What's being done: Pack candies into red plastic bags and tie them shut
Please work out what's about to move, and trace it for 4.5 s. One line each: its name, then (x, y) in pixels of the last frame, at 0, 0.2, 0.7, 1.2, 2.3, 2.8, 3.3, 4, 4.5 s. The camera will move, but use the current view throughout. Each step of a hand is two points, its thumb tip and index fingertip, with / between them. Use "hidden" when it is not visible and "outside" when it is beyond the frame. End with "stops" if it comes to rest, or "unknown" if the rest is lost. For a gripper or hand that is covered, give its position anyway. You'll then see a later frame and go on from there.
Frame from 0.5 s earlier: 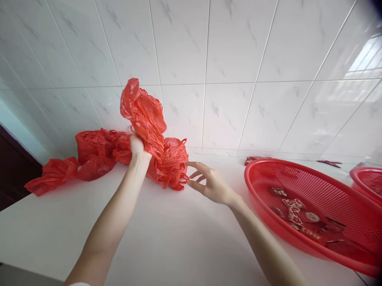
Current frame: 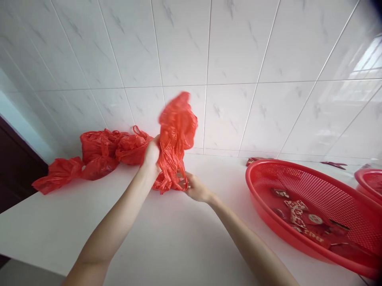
red plastic bag with loop handles: (176, 152) (185, 158) (218, 152) (221, 190) (207, 201) (204, 201) (200, 195) (212, 200) (207, 198)
bundle of red plastic bags: (149, 166) (144, 168) (150, 173) (175, 151) stops
right hand: (181, 187)/(172, 179) (195, 165)/(188, 164) (221, 152)/(219, 154) (224, 176)/(228, 183) (236, 200)/(233, 197) (232, 196)/(229, 194) (214, 214)/(204, 208) (209, 217)/(208, 223) (209, 226)/(210, 235)

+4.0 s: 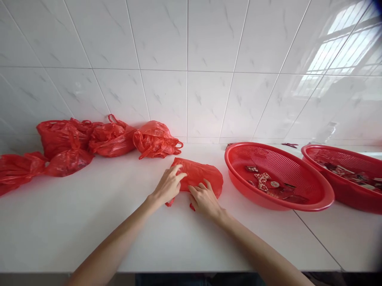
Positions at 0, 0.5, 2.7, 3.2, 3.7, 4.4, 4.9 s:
red plastic bag with loop handles: (196, 179) (191, 178) (192, 199) (197, 199) (197, 199) (202, 207) (213, 206)
handful of wrapped candies: (273, 186) (273, 186) (273, 186) (273, 185) (264, 168) (264, 148) (232, 188)
left hand: (176, 181)/(185, 178) (180, 176)/(179, 181) (185, 204)/(188, 197) (200, 195)/(208, 189) (200, 198)/(210, 197) (180, 190)/(185, 182) (196, 188)/(205, 179)
right hand: (193, 194)/(193, 199) (194, 201)/(195, 208) (249, 178)/(239, 158) (284, 199)/(259, 175) (257, 166)/(252, 166) (255, 142)/(246, 146) (220, 202)/(216, 196)

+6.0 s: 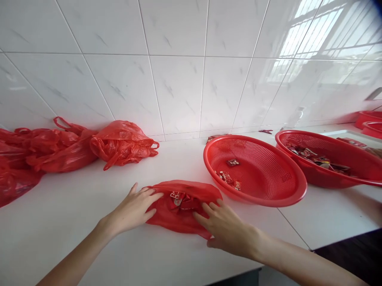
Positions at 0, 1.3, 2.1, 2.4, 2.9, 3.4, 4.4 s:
red plastic bag with loop handles: (184, 208) (157, 183) (150, 171) (162, 168) (168, 168) (159, 170) (163, 178)
left hand: (154, 207)/(167, 197) (136, 130)/(142, 120) (135, 129)/(134, 120) (127, 135)/(125, 119) (142, 157)/(138, 131) (145, 145)/(146, 149) (161, 147)/(157, 164)
right hand: (208, 244)/(197, 215) (179, 126)/(175, 118) (165, 140)/(166, 149) (179, 130)/(179, 140) (182, 131)/(182, 139) (177, 131)/(177, 140) (171, 157)/(163, 155)

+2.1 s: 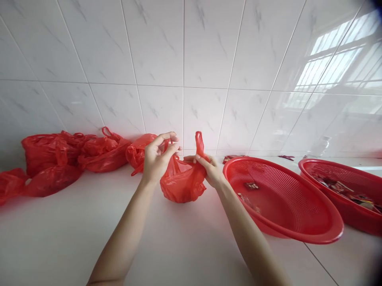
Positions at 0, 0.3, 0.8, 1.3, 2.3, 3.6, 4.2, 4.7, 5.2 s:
red plastic bag with loop handles: (183, 180) (192, 179) (193, 181) (187, 182) (190, 189) (184, 188) (183, 185) (184, 180) (199, 193)
left hand: (179, 144)/(177, 137) (171, 148)/(170, 135) (174, 168)/(170, 145) (179, 157)/(177, 161) (190, 161)/(185, 176) (187, 156)/(189, 160) (178, 162)/(177, 160) (176, 156)/(177, 153) (199, 162)/(197, 168)
right hand: (197, 155)/(195, 163) (207, 148)/(206, 157) (208, 149)/(208, 155) (205, 148)/(203, 156) (198, 170)/(191, 168) (193, 161)/(191, 163) (198, 180)/(195, 183) (200, 168)/(199, 171) (192, 168)/(194, 149)

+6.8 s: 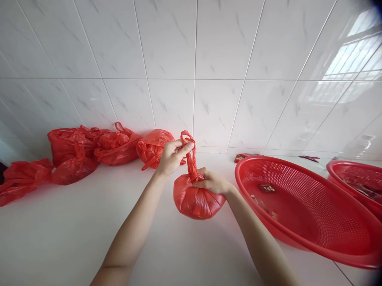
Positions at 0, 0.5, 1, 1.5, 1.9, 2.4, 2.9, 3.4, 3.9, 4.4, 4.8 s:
red plastic bag with loop handles: (198, 195) (198, 196) (193, 185) (193, 184) (196, 185) (194, 184) (195, 185) (195, 186) (196, 186) (195, 188) (197, 191)
left hand: (195, 144)/(192, 151) (196, 144)/(193, 151) (197, 146)/(192, 155) (196, 148)/(194, 155) (189, 155)/(186, 162) (188, 164)/(183, 166) (188, 164)/(182, 164) (189, 150)/(191, 155) (199, 153)/(199, 157) (200, 156)/(204, 151) (197, 154)/(198, 144)
right hand: (190, 186)/(193, 187) (190, 187)/(194, 189) (190, 186)/(191, 180) (195, 166)/(194, 168) (196, 169)/(197, 174) (195, 172)/(195, 176) (196, 175)/(196, 179) (195, 171)/(198, 179) stops

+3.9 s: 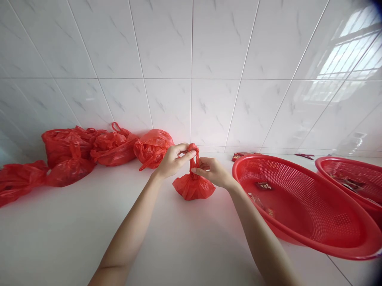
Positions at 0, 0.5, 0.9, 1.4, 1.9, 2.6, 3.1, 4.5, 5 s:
left hand: (196, 152)/(196, 156) (197, 155)/(201, 151) (194, 153)/(195, 143) (200, 174)/(202, 167) (203, 173)/(198, 177) (204, 169)/(196, 176) (202, 168)/(198, 174) (195, 172)/(185, 177) (199, 169)/(194, 175)
right hand: (193, 169)/(197, 173) (194, 170)/(199, 175) (194, 171)/(197, 176) (195, 169)/(196, 173) (200, 160)/(199, 164) (199, 162)/(200, 167) (198, 173)/(200, 171) (200, 181)/(200, 181) (199, 176)/(198, 176)

